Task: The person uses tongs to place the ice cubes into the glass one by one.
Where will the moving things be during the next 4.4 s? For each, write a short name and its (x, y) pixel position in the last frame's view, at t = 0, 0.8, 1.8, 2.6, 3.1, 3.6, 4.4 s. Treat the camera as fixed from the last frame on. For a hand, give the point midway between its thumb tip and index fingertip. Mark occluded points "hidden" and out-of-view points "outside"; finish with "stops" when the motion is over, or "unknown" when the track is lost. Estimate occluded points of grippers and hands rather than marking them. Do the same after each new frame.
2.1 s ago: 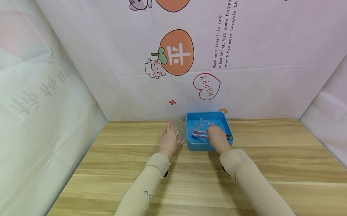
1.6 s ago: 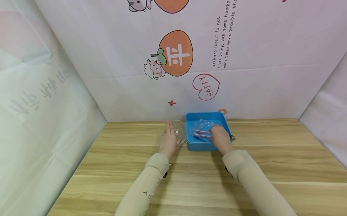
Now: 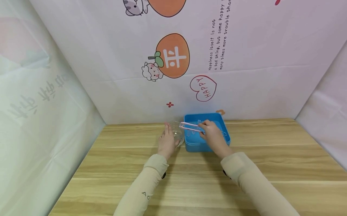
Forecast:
pink-tipped tongs: (196, 128) (192, 130) (201, 126) (205, 133) (204, 134) (205, 134) (209, 130)
right hand: (202, 130) (198, 132) (206, 128) (209, 135) (209, 135) (210, 135) (215, 132)

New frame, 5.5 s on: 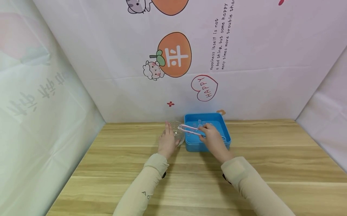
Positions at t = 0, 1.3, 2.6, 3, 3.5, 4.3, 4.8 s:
pink-tipped tongs: (195, 131) (196, 129) (214, 125) (214, 128) stops
right hand: (202, 133) (202, 131) (219, 128) (220, 132) (221, 132) (221, 132) (223, 131)

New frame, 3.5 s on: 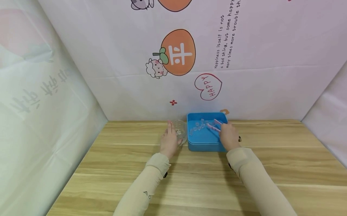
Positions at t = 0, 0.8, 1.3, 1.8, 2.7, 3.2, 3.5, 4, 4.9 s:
pink-tipped tongs: (219, 128) (218, 128) (219, 128) (219, 129) (220, 131) (218, 127) (215, 125) (205, 125) (197, 131)
clear ice cube: (213, 125) (213, 125) (213, 125) (213, 125) (212, 128) (206, 121) (202, 118) (189, 120) (181, 127)
right hand: (225, 132) (224, 132) (227, 131) (228, 131) (226, 133) (223, 130) (221, 127) (210, 127) (202, 133)

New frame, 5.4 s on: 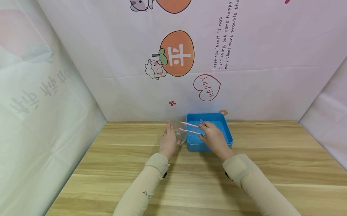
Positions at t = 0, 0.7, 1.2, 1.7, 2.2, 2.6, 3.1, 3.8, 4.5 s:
pink-tipped tongs: (196, 130) (203, 134) (201, 134) (202, 134) (203, 135) (205, 135) (210, 129) (198, 128) (196, 130)
clear ice cube: (191, 133) (191, 133) (191, 133) (191, 133) (192, 132) (194, 132) (196, 125) (183, 124) (181, 127)
right hand: (202, 132) (208, 135) (206, 136) (207, 136) (208, 136) (210, 136) (214, 131) (203, 130) (201, 132)

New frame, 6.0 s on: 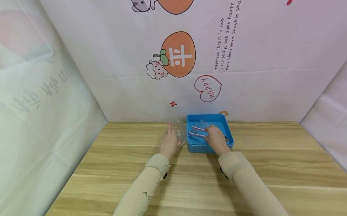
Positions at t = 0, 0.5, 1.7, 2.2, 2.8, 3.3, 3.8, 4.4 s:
pink-tipped tongs: (203, 133) (202, 133) (202, 134) (205, 134) (210, 130) (206, 126) (197, 130) (197, 131)
clear ice cube: (194, 131) (194, 131) (192, 131) (194, 131) (197, 126) (191, 121) (182, 126) (182, 129)
right hand: (208, 135) (207, 134) (207, 136) (210, 136) (215, 133) (212, 128) (203, 132) (201, 133)

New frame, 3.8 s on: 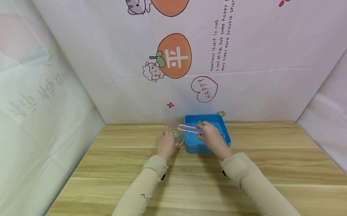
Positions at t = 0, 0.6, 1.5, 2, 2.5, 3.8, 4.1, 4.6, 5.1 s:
pink-tipped tongs: (194, 130) (194, 132) (199, 126) (208, 128) (209, 130) (208, 133) stops
right hand: (200, 133) (198, 134) (204, 128) (212, 129) (214, 132) (212, 135) (214, 135) stops

